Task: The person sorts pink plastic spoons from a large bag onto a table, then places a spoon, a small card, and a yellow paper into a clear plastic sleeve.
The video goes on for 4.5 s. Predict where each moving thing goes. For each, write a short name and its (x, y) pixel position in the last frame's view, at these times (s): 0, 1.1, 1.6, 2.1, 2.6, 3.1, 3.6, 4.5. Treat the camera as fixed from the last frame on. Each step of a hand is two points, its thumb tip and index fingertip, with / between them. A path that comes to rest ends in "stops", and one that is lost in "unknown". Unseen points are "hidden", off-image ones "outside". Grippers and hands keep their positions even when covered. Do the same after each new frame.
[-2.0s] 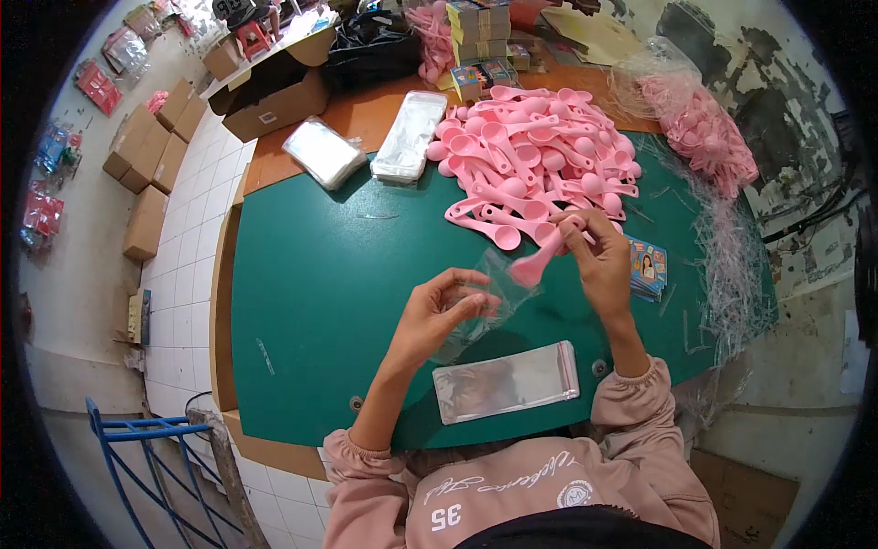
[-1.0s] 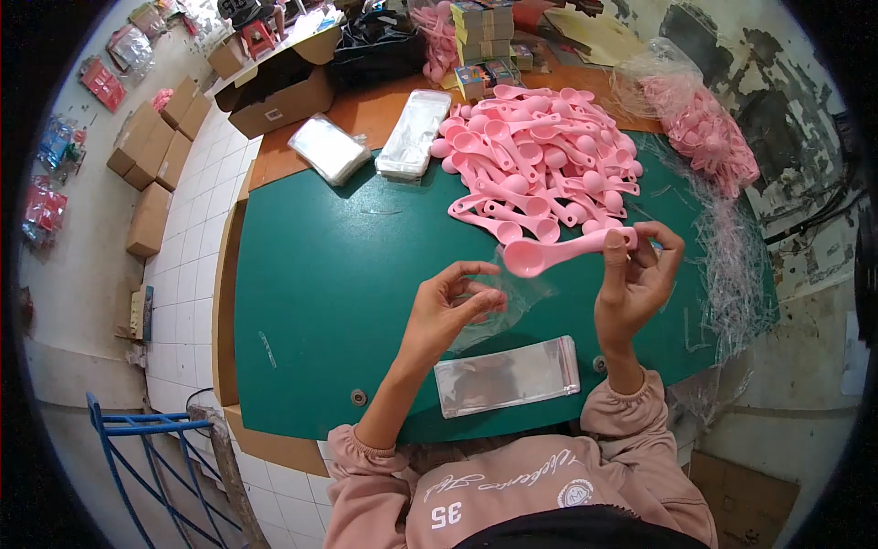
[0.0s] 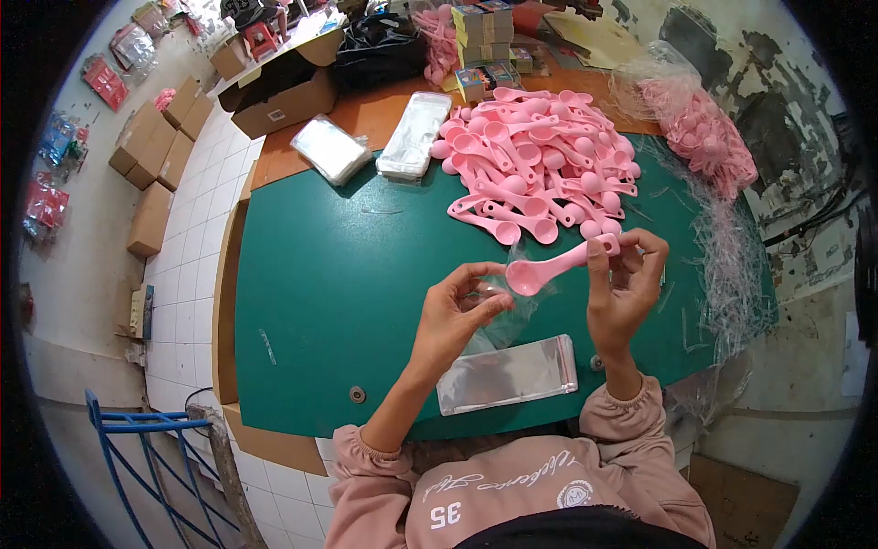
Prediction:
pink plastic spoon: (560, 264) (546, 276) (534, 301) (482, 323) (466, 333) (475, 337) (483, 341) hidden
clear plastic sleeve: (499, 313) (504, 330) (518, 301) (495, 315) (489, 302) (502, 317) (499, 329) (516, 335)
picture card with yellow back: (646, 261) (646, 261) (646, 261) (635, 259) (644, 256) (560, 260) (547, 304) (525, 329)
left hand: (509, 299)/(500, 269) (517, 309)/(519, 285) (516, 303)/(533, 316) (477, 298)/(506, 305) (485, 290)/(503, 296) (504, 296)/(513, 307) (511, 310)/(513, 317) (522, 326)/(533, 305)
right hand: (598, 245)/(625, 238) (572, 249)/(596, 240) (556, 269)/(569, 255) (638, 259)/(647, 238) (672, 254)/(673, 247) (597, 263)/(591, 250) (593, 290)/(581, 276) (563, 320)/(559, 305)

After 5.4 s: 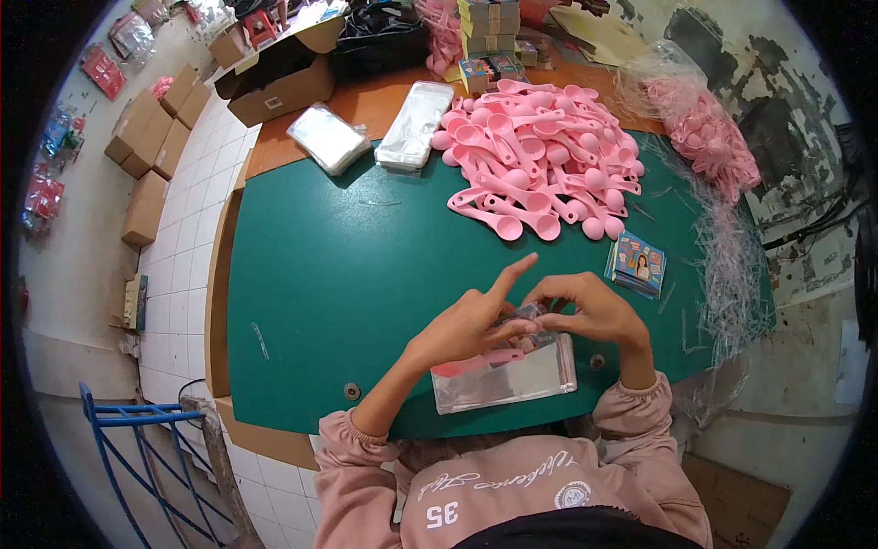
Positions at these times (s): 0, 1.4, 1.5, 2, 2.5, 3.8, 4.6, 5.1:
pink plastic spoon: (473, 362) (511, 313) hidden hidden hidden hidden hidden (399, 290)
clear plastic sleeve: (505, 343) (492, 288) (493, 290) (493, 289) (498, 294) (496, 292) (490, 288) (382, 266)
picture card with yellow back: (521, 329) (493, 278) (494, 280) (492, 279) (498, 287) (495, 290) (490, 287) (378, 265)
left hand: (534, 332)/(531, 260) (483, 346)/(468, 297) (480, 347)/(467, 300) (476, 340)/(445, 303) (478, 343)/(450, 291) (482, 351)/(482, 333) (473, 330)/(470, 318) (367, 304)/(363, 278)
right hand: (537, 327)/(535, 307) (514, 329)/(514, 306) (503, 353)/(501, 337) (498, 366)/(499, 349) (493, 380)/(497, 364) (526, 341)/(527, 329) (525, 318)/(524, 307) (512, 256)/(508, 238)

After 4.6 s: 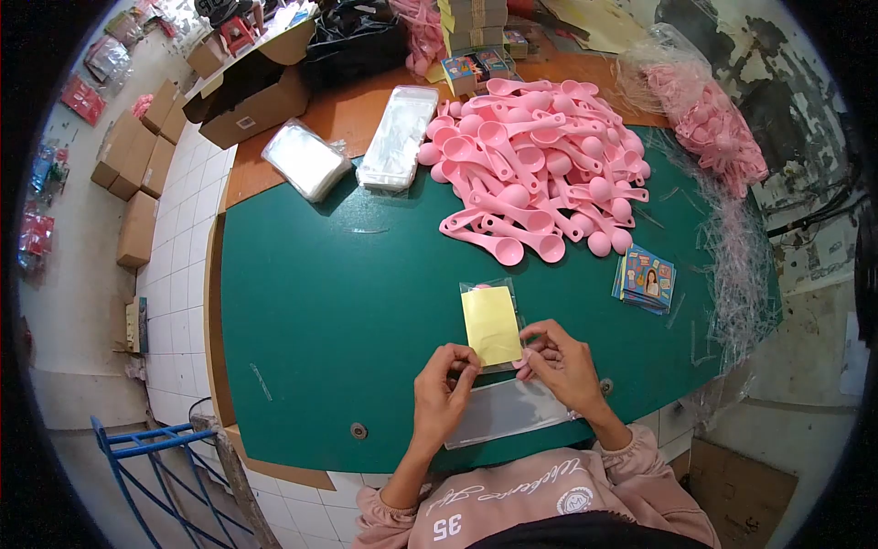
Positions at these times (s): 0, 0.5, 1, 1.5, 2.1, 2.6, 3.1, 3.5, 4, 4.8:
pink plastic spoon: hidden (393, 339) (343, 326) hidden hidden hidden hidden hidden hidden hidden
clear plastic sleeve: (491, 325) (373, 307) (323, 295) stops
picture card with yellow back: (491, 325) (369, 306) (320, 294) stops
pink plastic spoon: (525, 237) (525, 237) (551, 273) (586, 333) (576, 331) (561, 337) (538, 349) (479, 379) (466, 370) (480, 377)
clear plastic sleeve: hidden (509, 406) (518, 405) (505, 384) (504, 372) (511, 378) (520, 354) (512, 353) (501, 347) (501, 372)
picture card with yellow back: (649, 277) (649, 277) (649, 277) (649, 277) (649, 277) (649, 277) (649, 277) (649, 277) (659, 275) (563, 351)
left hand: (475, 367)/(471, 355) (362, 349)/(355, 322) (531, 380)/(530, 369) (523, 364)/(517, 346) (518, 364)/(520, 332) (519, 369)/(521, 341) (509, 359)/(520, 354) (495, 332)/(517, 345) (495, 326)/(510, 327) (503, 346)/(513, 344)
right hand: (529, 352)/(528, 341) (513, 289)/(508, 270) (543, 275)/(531, 250) (618, 327)/(625, 311) (606, 321)/(615, 300) (594, 320)/(601, 300) (560, 331)/(580, 303) (605, 365)/(588, 317) (684, 278)/(692, 271) (595, 344)/(594, 331)

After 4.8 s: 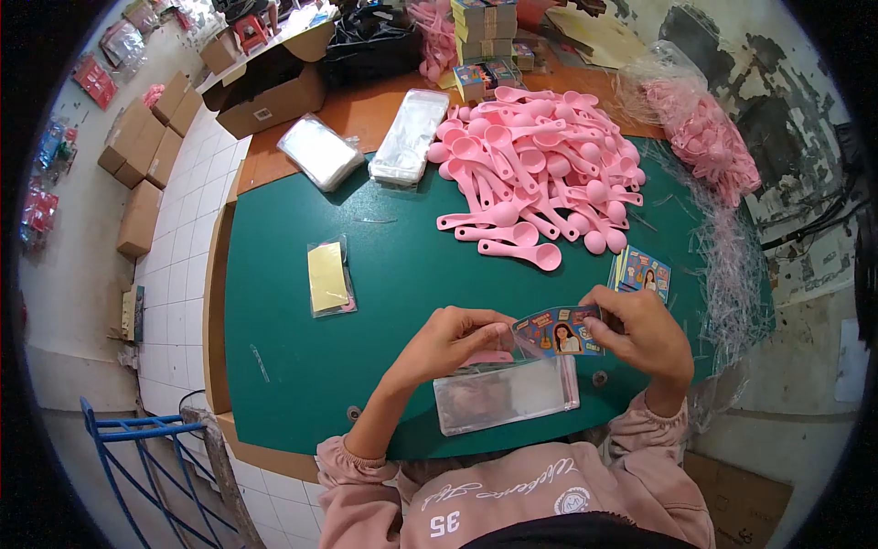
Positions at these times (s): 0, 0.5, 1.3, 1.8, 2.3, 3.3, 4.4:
pink plastic spoon: (480, 358) (487, 366) (510, 333) (493, 338) (500, 333) (493, 328) (508, 323)
clear plastic sleeve: (501, 350) (506, 351) (529, 329) (470, 321) (473, 318) (466, 309) (488, 309)
picture card with yellow back: (560, 332) (523, 343) (514, 318) (465, 308) (468, 306) (459, 295) (479, 287)
left hand: (503, 326)/(513, 328) (511, 340)/(517, 311) (465, 329)/(465, 295) (473, 363)/(438, 312) (475, 363)/(438, 307) (470, 361)/(434, 297) (480, 361)/(494, 307)
right hand: (591, 323)/(590, 311) (539, 341)/(533, 325) (529, 327)/(539, 315) (501, 404)/(494, 377) (495, 396)/(495, 385) (490, 391)/(491, 379) (589, 296)/(593, 252)

